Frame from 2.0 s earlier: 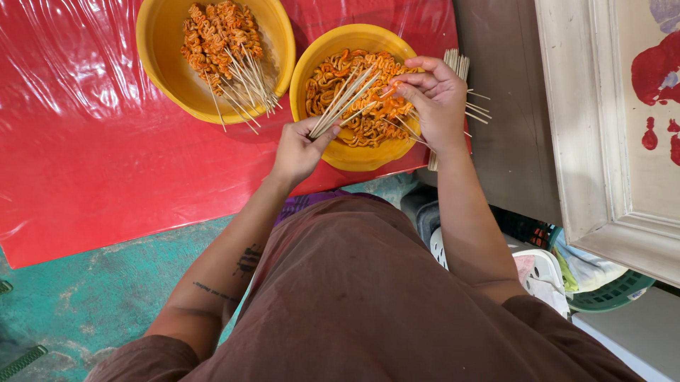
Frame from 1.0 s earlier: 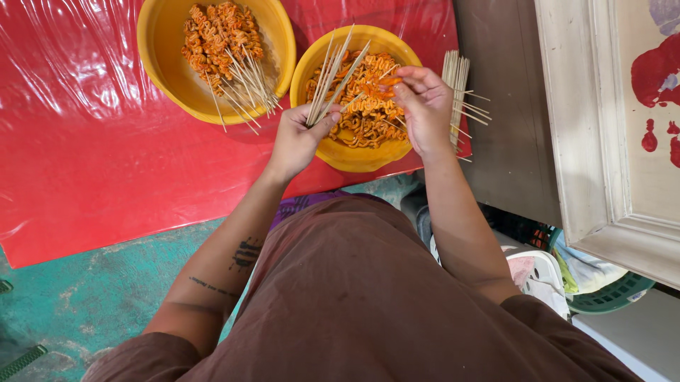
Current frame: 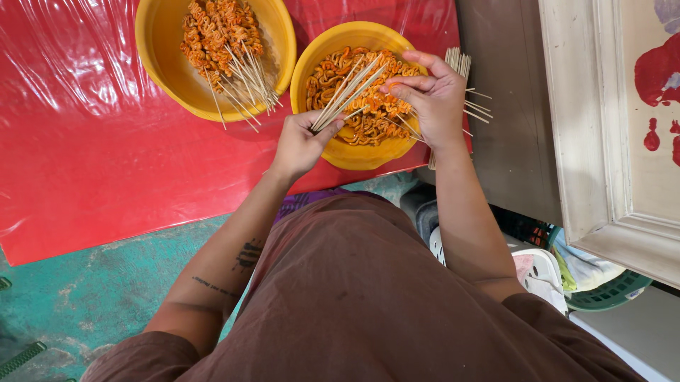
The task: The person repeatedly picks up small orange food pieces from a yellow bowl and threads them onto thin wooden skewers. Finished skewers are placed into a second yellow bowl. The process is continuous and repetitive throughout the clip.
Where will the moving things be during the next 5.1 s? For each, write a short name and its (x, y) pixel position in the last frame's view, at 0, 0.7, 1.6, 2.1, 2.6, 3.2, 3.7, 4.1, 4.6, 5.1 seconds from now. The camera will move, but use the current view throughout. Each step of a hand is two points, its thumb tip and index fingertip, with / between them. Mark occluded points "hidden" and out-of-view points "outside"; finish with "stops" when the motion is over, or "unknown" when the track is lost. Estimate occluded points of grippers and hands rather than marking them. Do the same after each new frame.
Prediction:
bundle of wooden skewers: (342, 98) (352, 89) (350, 91) (347, 87) (342, 81) (353, 93) (352, 88) (351, 78) (356, 90) (358, 92)
wooden skewer with orange food: (380, 100) (385, 96) (384, 97) (387, 94) (381, 85) (386, 95) (385, 93) (386, 84) (389, 92) (389, 96)
left hand: (339, 124)/(344, 119) (352, 120)/(357, 114) (351, 119)/(356, 112) (353, 121)/(358, 113) (352, 114)/(356, 106) (353, 120)/(356, 113) (355, 118)/(359, 111) (356, 112)/(361, 103) (357, 117)/(361, 111) (356, 119)/(359, 113)
right hand: (394, 87)/(404, 56) (394, 87)/(405, 55) (426, 66)/(431, 58) (412, 79)/(412, 70) (410, 86)/(421, 70) (422, 68)/(423, 60) (404, 80)/(403, 68) (408, 88)/(416, 71) (431, 67)/(436, 57) (413, 75)/(420, 57)

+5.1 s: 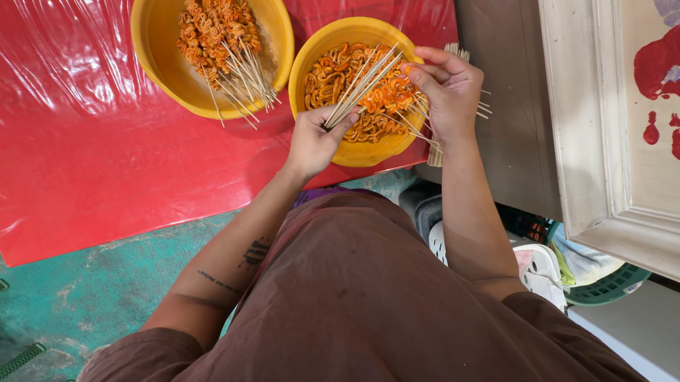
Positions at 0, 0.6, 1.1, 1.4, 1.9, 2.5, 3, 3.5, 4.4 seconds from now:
bundle of wooden skewers: (356, 90) (348, 83) (354, 88) (356, 87) (353, 86) (351, 80) (344, 99) (349, 101) (346, 108)
wooden skewer with orange food: (387, 93) (384, 88) (390, 92) (390, 93) (389, 93) (383, 84) (381, 78) (385, 84) (389, 95)
left hand: (354, 117)/(357, 111) (353, 115)/(357, 107) (355, 119)/(360, 113) (357, 120)/(361, 114) (358, 120)/(362, 113) (358, 119)/(366, 119) (362, 117)/(370, 121) (364, 115)/(373, 122) (367, 126)/(369, 130)
right hand: (411, 72)/(417, 53) (424, 71)/(426, 57) (427, 67)/(430, 56) (425, 69)/(422, 61) (427, 70)/(430, 57) (394, 88)/(397, 70) (375, 98)/(378, 80) (391, 75)/(394, 59) (407, 68)/(405, 65)

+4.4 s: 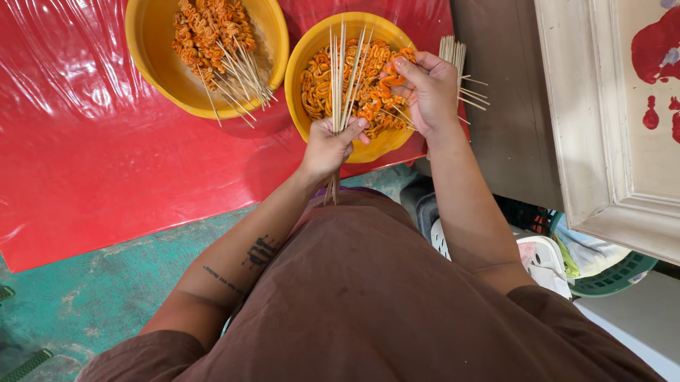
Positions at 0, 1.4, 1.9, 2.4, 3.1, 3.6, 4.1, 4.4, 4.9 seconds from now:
bundle of wooden skewers: (340, 104) (332, 99) (329, 98) (333, 100) (294, 108) (283, 114) (292, 113) (296, 110) (329, 86)
wooden skewer with orange food: (382, 89) (376, 86) (372, 82) (377, 88) (325, 83) (314, 87) (332, 103) (337, 101) (351, 87)
left hand: (361, 121)/(364, 125) (354, 121)/(360, 123) (352, 117)/(355, 120) (355, 121)/(358, 125) (313, 116)/(319, 119) (300, 121)/(308, 124) (310, 124)/(314, 125) (315, 125)/(318, 125) (355, 128)/(343, 121)
right hand: (400, 61)/(398, 58) (391, 66)/(391, 59) (360, 106)/(361, 87) (403, 53)/(398, 46) (363, 111)/(359, 103) (347, 131)/(347, 129) (359, 106)/(358, 96) (367, 98)/(366, 91) (373, 96)/(372, 87)

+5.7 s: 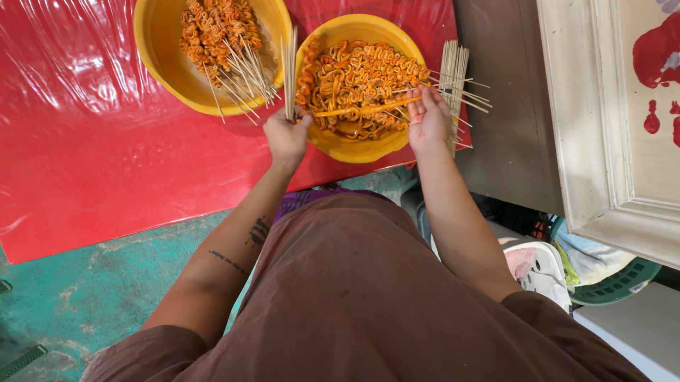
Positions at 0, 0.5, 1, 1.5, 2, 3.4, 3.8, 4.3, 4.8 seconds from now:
bundle of wooden skewers: (290, 80) (318, 105) (326, 107) (320, 107) (324, 107) (317, 105) (319, 111) (318, 110) (315, 116)
wooden skewer with orange food: (307, 76) (356, 101) (367, 108) (364, 107) (369, 106) (360, 100) (359, 99) (352, 97) (372, 91)
orange food strand: (363, 109) (377, 97) (388, 89) (383, 89) (402, 77) (390, 81) (378, 80) (364, 80) hidden
left hand: (307, 113)/(302, 115) (328, 129)/(332, 136) (335, 135)/(337, 139) (335, 132)/(337, 134) (338, 134)/(340, 135) (324, 128)/(331, 136) (330, 129)/(337, 137) (330, 126)/(338, 134) (321, 127)/(326, 133)
right hand: (427, 89)/(429, 86) (390, 91)/(388, 85) (400, 79)/(396, 72) (390, 95)/(388, 82) (419, 71)/(424, 65) (404, 76)/(402, 70) (391, 78)/(389, 72) (377, 90)/(371, 86) (385, 85)/(392, 83)

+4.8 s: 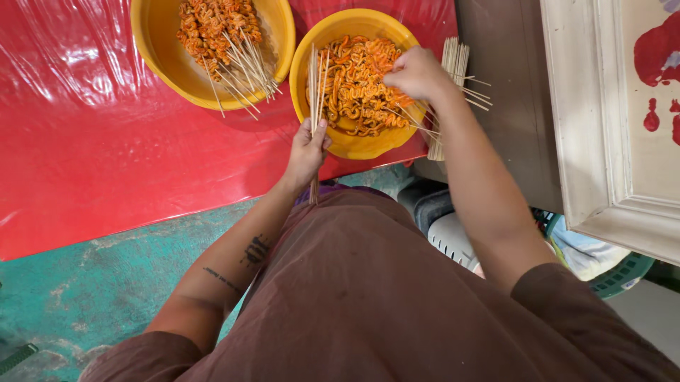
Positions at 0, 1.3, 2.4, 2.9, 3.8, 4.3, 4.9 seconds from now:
bundle of wooden skewers: (317, 111) (346, 84) (351, 81) (349, 83) (357, 80) (351, 71) (356, 77)
left hand: (323, 123)/(327, 129) (352, 120)/(355, 115) (349, 115)/(354, 112) (347, 115)/(352, 113) (352, 112)/(356, 109) (350, 109)/(355, 104) (353, 113)/(358, 110)
right hand: (387, 80)/(395, 79) (408, 63)/(405, 52) (396, 75)/(397, 61) (407, 67)/(410, 54) (393, 83)/(394, 64) (416, 67)/(420, 49) (425, 54)/(430, 44)

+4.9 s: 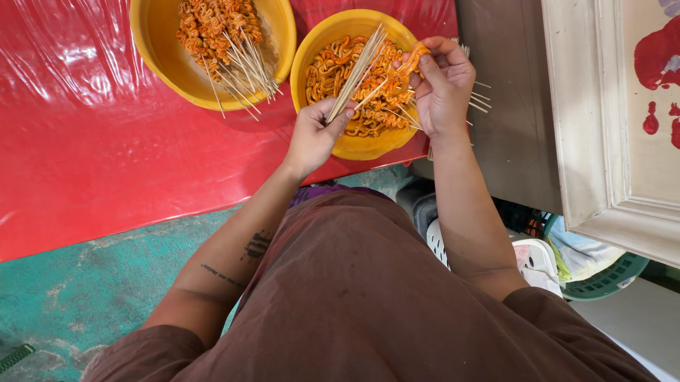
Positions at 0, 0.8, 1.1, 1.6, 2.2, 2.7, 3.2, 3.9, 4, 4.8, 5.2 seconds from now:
bundle of wooden skewers: (354, 77) (357, 81) (360, 81) (361, 76) (360, 68) (362, 74) (362, 79) (362, 72) (362, 67) (369, 72) (370, 79)
right hand: (422, 55)/(428, 45) (409, 68)/(411, 57) (411, 70)/(415, 60) (407, 71)/(409, 63) (408, 82)/(405, 70) (424, 63)/(429, 48) (418, 61)/(418, 52) (400, 77)/(403, 69) (395, 81)/(398, 71) (430, 53)/(432, 43) (421, 58)/(426, 48)

